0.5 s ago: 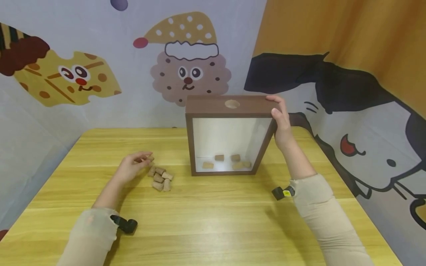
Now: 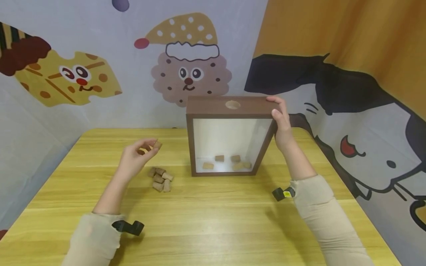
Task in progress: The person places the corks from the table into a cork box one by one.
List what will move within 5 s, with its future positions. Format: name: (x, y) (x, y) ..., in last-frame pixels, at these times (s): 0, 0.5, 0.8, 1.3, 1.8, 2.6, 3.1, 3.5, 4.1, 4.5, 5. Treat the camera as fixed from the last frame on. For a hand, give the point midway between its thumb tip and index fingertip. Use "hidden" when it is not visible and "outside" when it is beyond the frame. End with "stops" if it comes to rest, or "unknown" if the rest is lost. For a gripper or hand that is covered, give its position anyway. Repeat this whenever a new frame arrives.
tan cork: (157, 146) (179, 136) (197, 124) (221, 102) (233, 99) (245, 159) stops
left hand: (157, 145) (181, 136) (197, 127) (222, 104) (234, 99) (233, 106) (200, 135) (176, 158) (161, 181) (159, 186) (160, 188)

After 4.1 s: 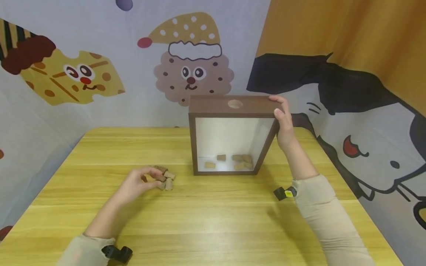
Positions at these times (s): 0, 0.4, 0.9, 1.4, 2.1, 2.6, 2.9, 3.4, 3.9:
tan cork: (160, 185) (160, 185) (159, 185) (162, 179) (184, 163) (206, 135) (223, 108) (231, 95) (235, 105)
left hand: (163, 180) (160, 184) (162, 186) (163, 179) (186, 166) (208, 134) (223, 109) (231, 94) (235, 99)

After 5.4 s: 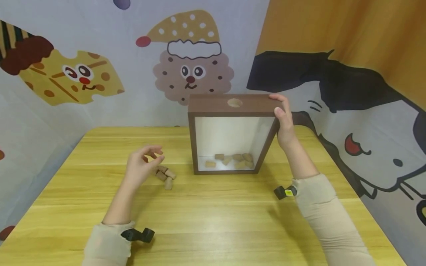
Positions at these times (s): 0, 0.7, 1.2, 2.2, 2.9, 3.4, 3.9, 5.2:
tan cork: (155, 170) (155, 170) (154, 170) (160, 153) (191, 133) (215, 103) (231, 91) (226, 162)
left hand: (164, 152) (153, 165) (156, 169) (160, 151) (192, 132) (216, 104) (233, 92) (228, 105)

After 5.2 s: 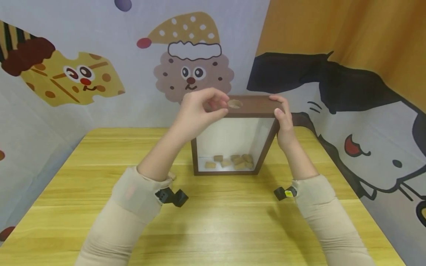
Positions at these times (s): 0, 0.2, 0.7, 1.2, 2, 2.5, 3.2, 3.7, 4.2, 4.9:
tan cork: (162, 177) (162, 177) (162, 177) (162, 177) (162, 177) (162, 176) (162, 175) (164, 163) (187, 150) (221, 102)
left hand: (228, 106) (220, 113) (186, 145) (164, 163) (159, 176) (163, 178) (161, 174) (163, 162) (185, 147) (223, 98)

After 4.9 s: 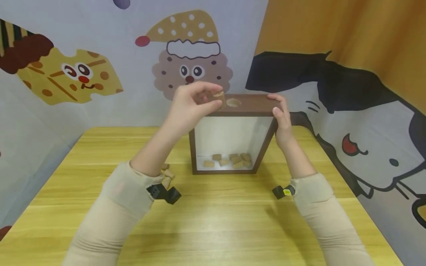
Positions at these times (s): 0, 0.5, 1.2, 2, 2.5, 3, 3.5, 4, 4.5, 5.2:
tan cork: (219, 98) (234, 94) (233, 161) stops
tan cork: (165, 167) (165, 167) (165, 167) (165, 167) (165, 167) (165, 167) (165, 167) (164, 166) (166, 159) (194, 153)
left hand: (222, 96) (238, 92) (237, 99) (201, 130) (174, 150) (164, 160) (165, 165) (166, 166) (168, 160) (197, 155)

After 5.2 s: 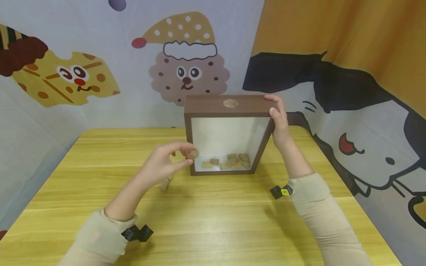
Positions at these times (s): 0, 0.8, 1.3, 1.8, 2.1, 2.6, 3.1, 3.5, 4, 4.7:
tan cork: (192, 154) (227, 103) (232, 96) (233, 100) (223, 158) stops
left hand: (195, 156) (228, 106) (235, 96) (234, 98) (234, 99) (224, 113) (193, 142) (176, 160) (167, 176) (168, 185)

